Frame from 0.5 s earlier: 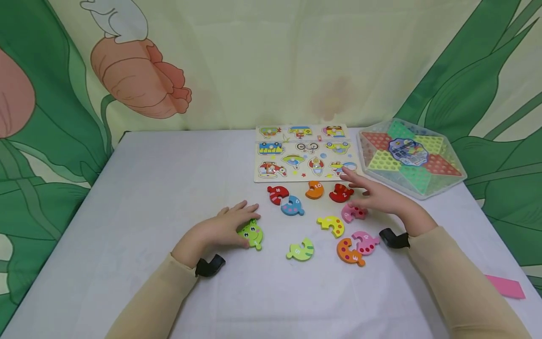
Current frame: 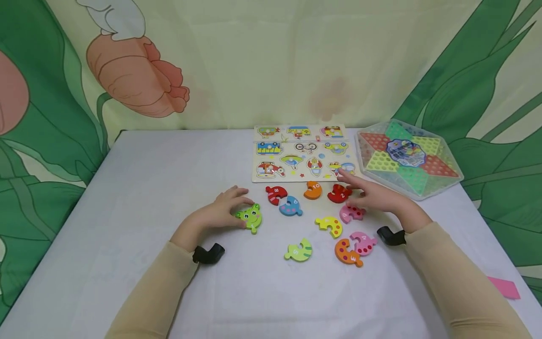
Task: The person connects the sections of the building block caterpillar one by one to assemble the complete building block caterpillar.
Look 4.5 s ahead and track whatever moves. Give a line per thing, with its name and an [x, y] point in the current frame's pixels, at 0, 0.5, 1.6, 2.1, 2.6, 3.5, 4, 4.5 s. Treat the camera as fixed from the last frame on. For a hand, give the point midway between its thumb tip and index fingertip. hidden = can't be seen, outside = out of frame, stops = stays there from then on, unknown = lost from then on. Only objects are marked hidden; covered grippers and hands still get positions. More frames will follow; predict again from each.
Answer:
green caterpillar head piece: [251, 217] [254, 208] [254, 202] [255, 200] stops
red caterpillar piece number 2: [340, 194] [339, 194] [327, 191] [310, 198] [310, 197] [291, 205] [255, 210] [253, 212]
left hand: [253, 216] [251, 205] [251, 199] stops
right hand: [344, 186] [340, 194] [328, 193] [308, 200] [309, 198] [292, 203] [257, 209] [257, 215]

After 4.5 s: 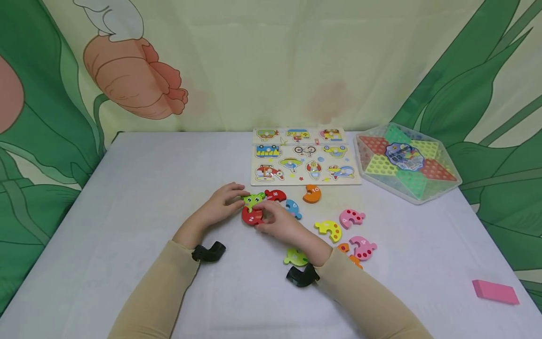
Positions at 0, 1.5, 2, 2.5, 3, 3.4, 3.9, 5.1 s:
orange spotted caterpillar piece number 3: [346, 251] [346, 251] [346, 251] [346, 251] [345, 257] [345, 247] [325, 222] [293, 212]
right hand: [255, 219] [258, 220] [315, 230] [348, 259] [346, 261] [346, 250] [327, 221] [295, 210]

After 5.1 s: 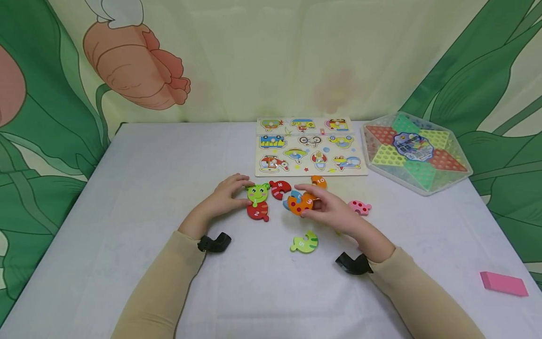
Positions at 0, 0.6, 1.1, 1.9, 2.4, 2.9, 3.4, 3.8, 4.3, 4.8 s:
orange spotted caterpillar piece number 3: [298, 203] [272, 217] [269, 218] stops
pink spotted caterpillar piece number 4: [368, 241] [368, 241] [368, 241] [368, 241] [368, 241] [368, 241] [368, 241] [368, 241] [369, 240] [368, 226]
right hand: [300, 202] [275, 214] [271, 216] [271, 218] [273, 219] [301, 203] [351, 205] [367, 218] [366, 240] [365, 228]

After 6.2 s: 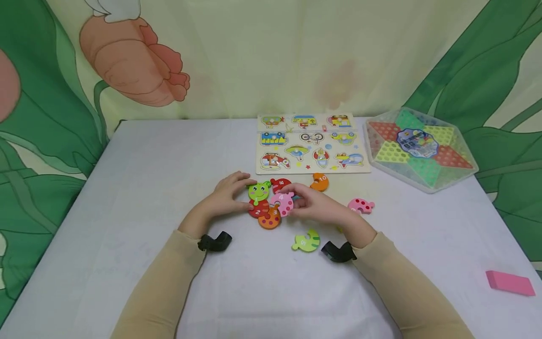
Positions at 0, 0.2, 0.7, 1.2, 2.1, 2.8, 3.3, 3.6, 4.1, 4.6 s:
light green striped caterpillar piece: [307, 242] [307, 242] [307, 242] [307, 242] [307, 242] [306, 242] [306, 239] [306, 222] [304, 206] [297, 196]
blue caterpillar piece: [297, 198] [297, 198] [307, 187] [312, 188] [308, 190] [308, 190] [308, 190] [308, 190] [308, 190] hidden
right hand: [286, 204] [283, 207] [286, 205] [285, 205] [298, 223] [306, 246] [306, 243] [305, 224] [304, 201] [301, 193]

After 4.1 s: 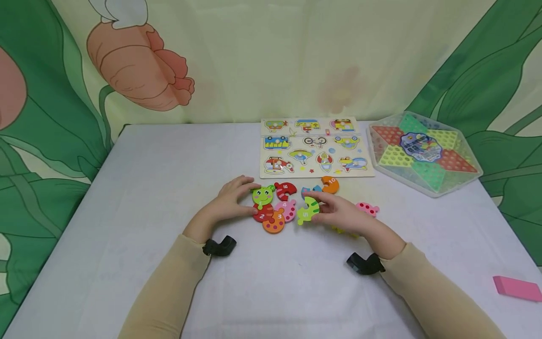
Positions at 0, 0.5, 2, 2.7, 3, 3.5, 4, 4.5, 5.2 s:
light green striped caterpillar piece: [308, 210] [301, 200] stops
right hand: [309, 205] [305, 197] [301, 194] [297, 201] [297, 203] [299, 207] [318, 195] [338, 190] [317, 192]

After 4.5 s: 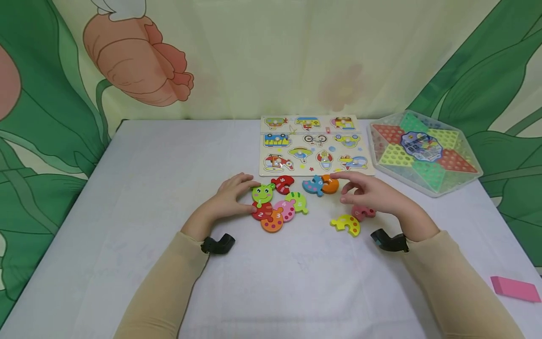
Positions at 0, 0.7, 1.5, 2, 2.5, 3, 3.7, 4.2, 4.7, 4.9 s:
blue caterpillar piece: [313, 186] [314, 186] [315, 195] [316, 197] [310, 211] stops
right hand: [338, 189] [317, 190] [316, 197] [319, 196] [313, 209] [311, 212] [311, 211] [351, 189] [350, 225] [350, 228]

